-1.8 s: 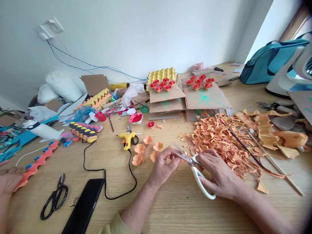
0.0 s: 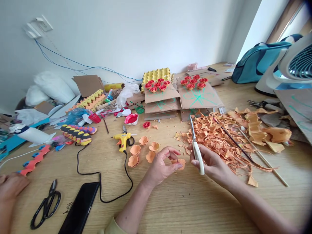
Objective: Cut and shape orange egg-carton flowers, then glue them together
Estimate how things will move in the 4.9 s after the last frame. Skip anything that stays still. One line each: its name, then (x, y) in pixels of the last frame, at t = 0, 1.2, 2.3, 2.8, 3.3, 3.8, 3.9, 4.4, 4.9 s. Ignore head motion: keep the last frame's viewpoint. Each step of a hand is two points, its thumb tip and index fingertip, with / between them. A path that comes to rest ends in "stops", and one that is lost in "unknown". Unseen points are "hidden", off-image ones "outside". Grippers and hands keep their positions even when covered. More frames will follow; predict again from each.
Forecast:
white-handled scissors: (195, 146) (192, 150) (192, 152) (186, 160) (186, 164) (187, 165) stops
orange egg-carton flower cup: (179, 164) (181, 159) (179, 154) (167, 146) (167, 147) (169, 148) (170, 149) (172, 150) (173, 151)
left hand: (183, 165)/(180, 156) (181, 163)/(178, 145) (182, 159)/(175, 146) (169, 151)/(164, 142) (170, 152)/(164, 142) (174, 154)/(167, 144) (175, 154)/(168, 144) (177, 155)/(169, 145) (179, 156)/(170, 146)
right hand: (191, 161)/(188, 152) (184, 166)/(187, 158) (186, 163)/(189, 158) (182, 170)/(191, 173) (182, 172)/(188, 173) (183, 173)/(186, 174) (183, 174)/(186, 175) (185, 174)/(187, 176) (187, 176)/(188, 176)

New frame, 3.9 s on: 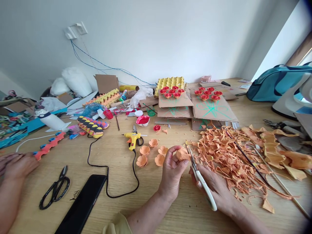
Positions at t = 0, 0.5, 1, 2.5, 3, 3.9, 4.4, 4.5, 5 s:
white-handled scissors: (198, 174) (199, 173) (201, 174) (203, 168) (215, 159) (204, 169) (206, 165) (204, 167) (212, 160)
orange egg-carton flower cup: (183, 154) (185, 156) (186, 156) (184, 152) (194, 162) (189, 166) (187, 161) (187, 159) (193, 165)
left hand: (189, 160)/(180, 149) (191, 162)/(182, 150) (193, 163)/(183, 151) (186, 159)/(179, 146) (199, 170)/(191, 153) (189, 166)/(192, 156) (187, 158)/(184, 157) (188, 159)/(185, 159) (195, 166)/(190, 167)
right hand: (194, 182)/(195, 184) (197, 181)/(197, 185) (199, 184)/(197, 185) (199, 174)/(200, 179) (203, 167)/(204, 161) (205, 167)/(197, 179) (202, 170)/(204, 179) (201, 172)/(204, 180) (205, 170)/(205, 167)

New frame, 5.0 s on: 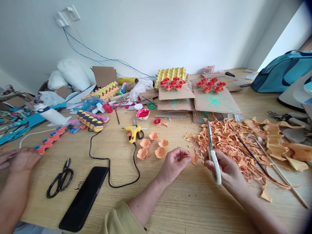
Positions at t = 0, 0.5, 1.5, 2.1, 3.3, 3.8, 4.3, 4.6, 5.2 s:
white-handled scissors: (213, 153) (212, 150) (199, 162) (199, 164) (200, 167) (200, 167) (201, 166) (201, 161) (213, 149)
orange egg-carton flower cup: (193, 157) (196, 162) (182, 154) (185, 155) (183, 153) (181, 152) (182, 152) (187, 156) (193, 168)
left hand: (195, 158)/(190, 159) (196, 161)/(192, 164) (183, 149)/(181, 151) (189, 155)/(189, 155) (191, 156)/(191, 158) (189, 156)/(188, 159) (187, 156)/(185, 160) (187, 156)/(187, 157) (196, 169)/(191, 169)
right hand: (205, 162)/(205, 159) (201, 163)/(202, 155) (200, 167)/(204, 168) (198, 171)/(201, 166) (199, 173)/(208, 175) (199, 174)/(208, 176) (200, 171)/(208, 175) (200, 166)/(209, 172) (202, 164)/(202, 154)

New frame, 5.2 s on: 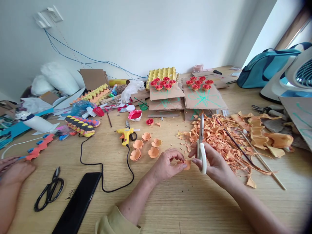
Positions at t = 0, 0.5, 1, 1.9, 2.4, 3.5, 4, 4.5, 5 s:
white-handled scissors: (201, 144) (194, 150) (199, 147) (194, 161) (188, 160) (188, 164) (188, 163) (189, 164) (192, 157)
orange egg-carton flower cup: (185, 164) (183, 167) (182, 153) (170, 145) (168, 144) (173, 148) (173, 147) (170, 145) (171, 144)
left hand: (187, 165)/(183, 166) (187, 161)/(185, 154) (189, 162)/(184, 147) (175, 150)/(168, 139) (173, 149)/(167, 139) (178, 152)/(171, 143) (178, 152)/(171, 142) (175, 150)/(168, 140) (174, 149)/(168, 139)
right hand: (192, 160)/(192, 150) (187, 167)/(189, 160) (188, 161)/(192, 154) (196, 154)/(188, 169) (184, 166)/(188, 170) (186, 169)/(187, 173) (186, 168)/(189, 174) (186, 170)/(191, 175) (188, 163)/(188, 167)

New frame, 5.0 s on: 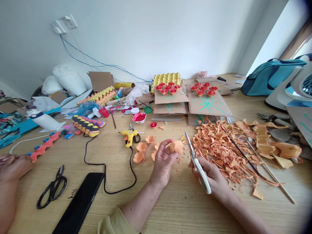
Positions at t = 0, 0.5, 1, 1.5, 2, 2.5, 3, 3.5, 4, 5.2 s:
white-handled scissors: (196, 162) (206, 154) (200, 158) (203, 150) (200, 167) (201, 161) (193, 164) (192, 164) (192, 164) (194, 169)
orange egg-carton flower cup: (176, 148) (188, 156) (188, 166) (185, 160) (181, 157) (182, 156) (177, 153) (179, 155) (182, 157) (176, 155)
left hand: (178, 153)/(172, 143) (191, 164)/(186, 150) (189, 160)/(188, 156) (184, 158)/(185, 155) (179, 156)/(182, 148) (180, 155)/(179, 152) (176, 152)/(177, 152) (179, 153)/(180, 154) (183, 156)/(184, 157) (180, 156)/(183, 159)
right hand: (192, 168)/(192, 172) (195, 162)/(194, 157) (190, 170)/(192, 165) (196, 160)/(196, 159) (202, 160)/(197, 178) (200, 160)/(195, 169) (192, 170)/(200, 174) (191, 170)/(197, 172) (193, 173)/(196, 170) (193, 176)/(200, 177)

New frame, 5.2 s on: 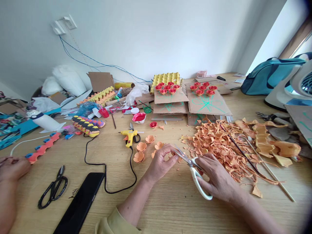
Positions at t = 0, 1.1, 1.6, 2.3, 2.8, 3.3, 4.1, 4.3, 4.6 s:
white-handled scissors: (194, 168) (201, 151) (205, 149) (205, 151) (200, 156) (197, 160) (192, 166) stops
orange egg-carton flower cup: (176, 155) (185, 168) (188, 163) (186, 156) (179, 152) (174, 148) (177, 151) stops
left hand: (180, 155)/(183, 158) (191, 168)/(189, 159) (195, 176)/(191, 156) (190, 165)/(186, 150) (184, 159)/(178, 145) (179, 154)/(172, 142) (183, 156)/(175, 145) stops
right hand: (193, 175)/(200, 176) (195, 166)/(195, 158) (195, 162)/(195, 154) (192, 165)/(197, 157) (192, 166)/(196, 166) unknown

